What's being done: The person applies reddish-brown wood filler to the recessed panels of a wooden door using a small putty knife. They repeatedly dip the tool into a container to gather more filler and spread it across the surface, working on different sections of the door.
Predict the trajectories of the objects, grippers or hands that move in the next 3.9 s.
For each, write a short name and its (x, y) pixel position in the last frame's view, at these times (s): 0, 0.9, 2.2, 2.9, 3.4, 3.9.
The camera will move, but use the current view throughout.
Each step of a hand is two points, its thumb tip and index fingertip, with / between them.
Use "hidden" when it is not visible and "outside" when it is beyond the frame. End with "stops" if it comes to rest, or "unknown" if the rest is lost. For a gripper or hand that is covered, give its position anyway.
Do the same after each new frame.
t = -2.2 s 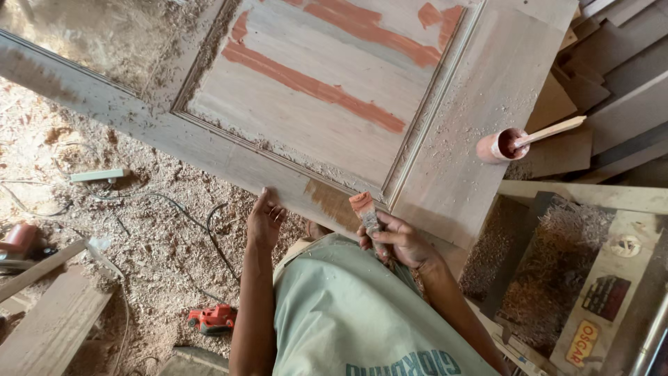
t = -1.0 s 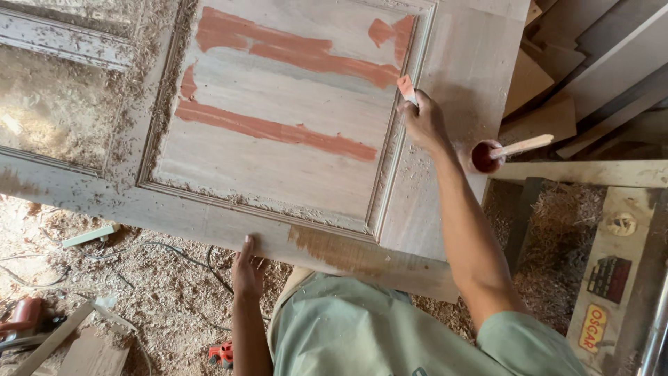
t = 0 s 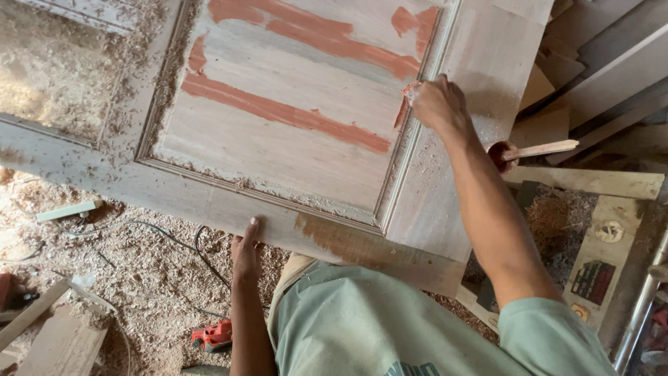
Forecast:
small putty knife: (411, 94) (402, 144) (419, 84) (359, 207) (405, 227) (388, 244)
left hand: (255, 223)/(251, 223) (251, 224)/(248, 218) (246, 228)/(240, 219) (239, 233)/(246, 228) (264, 243)/(269, 240) (277, 247)/(282, 245)
right hand: (420, 97)/(419, 103) (399, 146)/(414, 152) (405, 78)/(417, 76) (362, 193)/(351, 201) (408, 228)/(403, 216) (377, 247)/(377, 240)

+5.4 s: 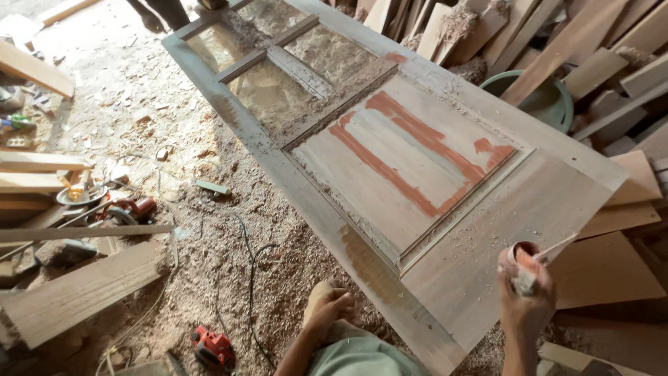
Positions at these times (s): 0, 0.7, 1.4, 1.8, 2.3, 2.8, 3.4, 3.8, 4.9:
small putty knife: (524, 277) (520, 238) (417, 260) (402, 261) (475, 252) (496, 255) (505, 303) (659, 340) hidden
pink filler cup with stirring stick: (519, 259) (526, 246) (413, 257) (386, 250) (358, 204) (350, 218) (353, 228) (348, 247) (351, 273)
left hand: (352, 293)/(356, 295) (332, 251)/(334, 255) (390, 276)/(401, 250) (380, 267)/(389, 238) (367, 221)/(365, 195) (359, 238)/(359, 215) (368, 247)/(357, 218) (367, 262)/(354, 233) (369, 293)/(353, 260)
right hand: (503, 276)/(529, 268) (508, 249)/(522, 252) (403, 241)/(414, 237) (383, 255)/(392, 245) (457, 259)/(464, 259) (488, 262)/(489, 254) (502, 297)/(489, 296) (650, 316)/(621, 304) unknown

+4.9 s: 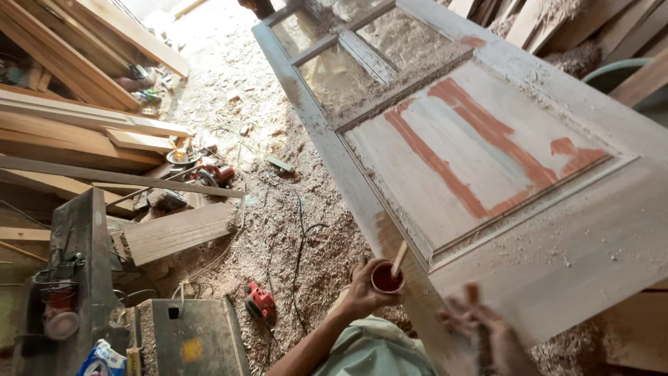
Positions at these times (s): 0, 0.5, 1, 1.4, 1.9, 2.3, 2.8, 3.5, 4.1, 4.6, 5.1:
small putty knife: hidden (659, 364) (548, 360) outside (600, 332) (588, 325) (579, 324) (587, 328) (581, 322) (599, 374) (578, 359)
pink filler cup with stirring stick: (386, 278) (394, 275) (457, 268) (461, 258) (468, 270) stops
left hand: (403, 302)/(391, 265) (408, 300)/(398, 260) (462, 288)/(457, 250) (456, 278)/(452, 244) (402, 246)/(370, 224) (387, 242)/(390, 250) (387, 238)/(391, 245) (391, 244)/(396, 251) (391, 244)/(390, 246) (392, 255)/(395, 259) (399, 264)/(397, 271)

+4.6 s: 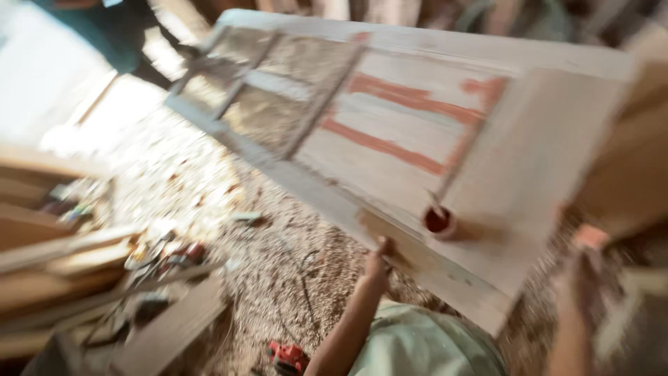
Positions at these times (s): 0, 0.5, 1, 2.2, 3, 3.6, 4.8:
small putty knife: (587, 249) (566, 245) (578, 223) (531, 256) (555, 246) (562, 239) (590, 221)
left hand: (384, 240)/(389, 242) (393, 244)/(396, 251) (394, 244)/(398, 250) (392, 244)/(400, 247) (392, 246)/(399, 249) (387, 256)/(391, 257) (398, 265)/(403, 268)
right hand: (569, 249)/(567, 259) (580, 222)/(577, 232) (580, 222)/(575, 235) (528, 261)/(540, 252) (546, 257)/(556, 251) (554, 246)/(559, 227) (588, 234)/(593, 210)

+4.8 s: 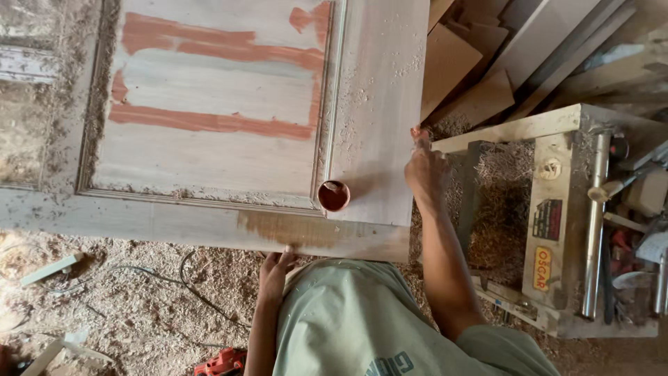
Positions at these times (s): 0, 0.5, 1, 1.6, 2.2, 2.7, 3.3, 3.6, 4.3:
small putty knife: (422, 142) (412, 141) (371, 200) (375, 216) (295, 239) (275, 248) (300, 229) (491, 215) outside
pink filler cup with stirring stick: (334, 195) (334, 195) (333, 198) (335, 203) (308, 251) (292, 263) (315, 248) (487, 236) outside
left hand: (288, 249)/(292, 246) (294, 243)/(295, 251) (350, 213)/(326, 178) (347, 217)/(327, 186) (329, 257)/(308, 232) (313, 268)/(288, 245) (319, 257)/(314, 229) (340, 243)/(337, 225) (329, 243)/(325, 234)
right hand: (423, 153)/(420, 132) (406, 152)/(421, 130) (371, 207)/(372, 192) (369, 218)/(371, 206) (319, 248)/(305, 231) (295, 276)/(267, 232) (308, 255)/(315, 219) (469, 245)/(497, 221) outside

